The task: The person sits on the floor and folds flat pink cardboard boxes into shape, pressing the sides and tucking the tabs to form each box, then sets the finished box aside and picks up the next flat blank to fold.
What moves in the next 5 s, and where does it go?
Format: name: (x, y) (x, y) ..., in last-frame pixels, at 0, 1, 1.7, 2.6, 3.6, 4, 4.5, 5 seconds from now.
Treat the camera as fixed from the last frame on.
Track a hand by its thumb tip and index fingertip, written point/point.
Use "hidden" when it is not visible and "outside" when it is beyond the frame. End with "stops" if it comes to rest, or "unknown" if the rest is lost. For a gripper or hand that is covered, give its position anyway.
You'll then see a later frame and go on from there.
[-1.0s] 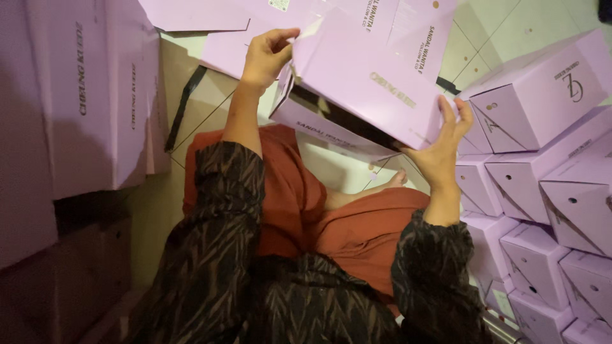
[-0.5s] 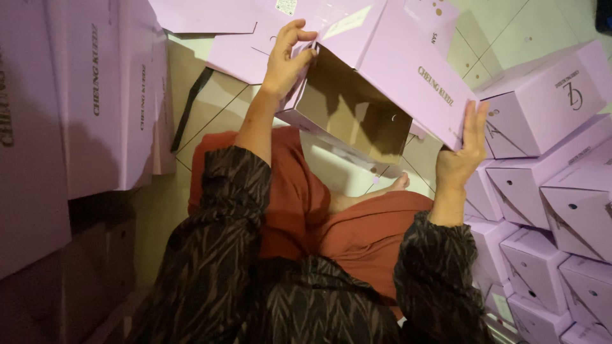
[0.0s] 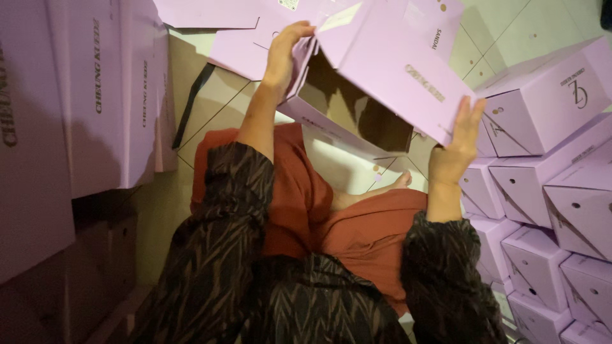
pink folded shoe box: (378, 81) (353, 77) (353, 85) (349, 77) (347, 75) (347, 78) (345, 75) (375, 53)
left hand: (301, 22)/(318, 27) (298, 69)/(284, 30) (291, 32)/(287, 47) (308, 72)/(283, 61) (299, 84)/(277, 76) (296, 86)/(270, 74) (297, 80)/(277, 71) (267, 40)/(277, 40)
right hand: (449, 129)/(467, 97) (408, 121)/(423, 86) (389, 141)/(398, 109) (378, 147)/(393, 108) (375, 141)/(377, 114) (375, 142)/(375, 117) (411, 94)/(423, 90) (448, 87)/(425, 83)

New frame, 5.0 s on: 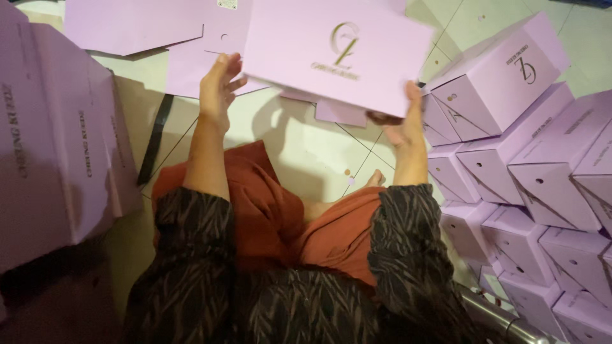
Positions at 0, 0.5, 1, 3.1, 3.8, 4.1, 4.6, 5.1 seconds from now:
pink folded shoe box: (337, 55) (555, 91) (550, 98) hidden (537, 101) stops
flat pink and brown box blank: (234, 21) (234, 21) (234, 21) (413, 19) (267, 41) (263, 45) (273, 51) (278, 59)
left hand: (227, 60)/(239, 57) (233, 63)/(244, 59) (243, 67)/(252, 62) (262, 71)/(262, 61) (321, 113)/(314, 79) (299, 142)/(315, 103) (262, 133)/(298, 111) (250, 141)/(272, 125)
right hand: (412, 78)/(392, 77) (568, 113)/(550, 123) (565, 119)/(542, 118) outside (333, 118)/(326, 118) (306, 129)/(305, 130) (333, 130)/(329, 92) (316, 119)/(314, 115)

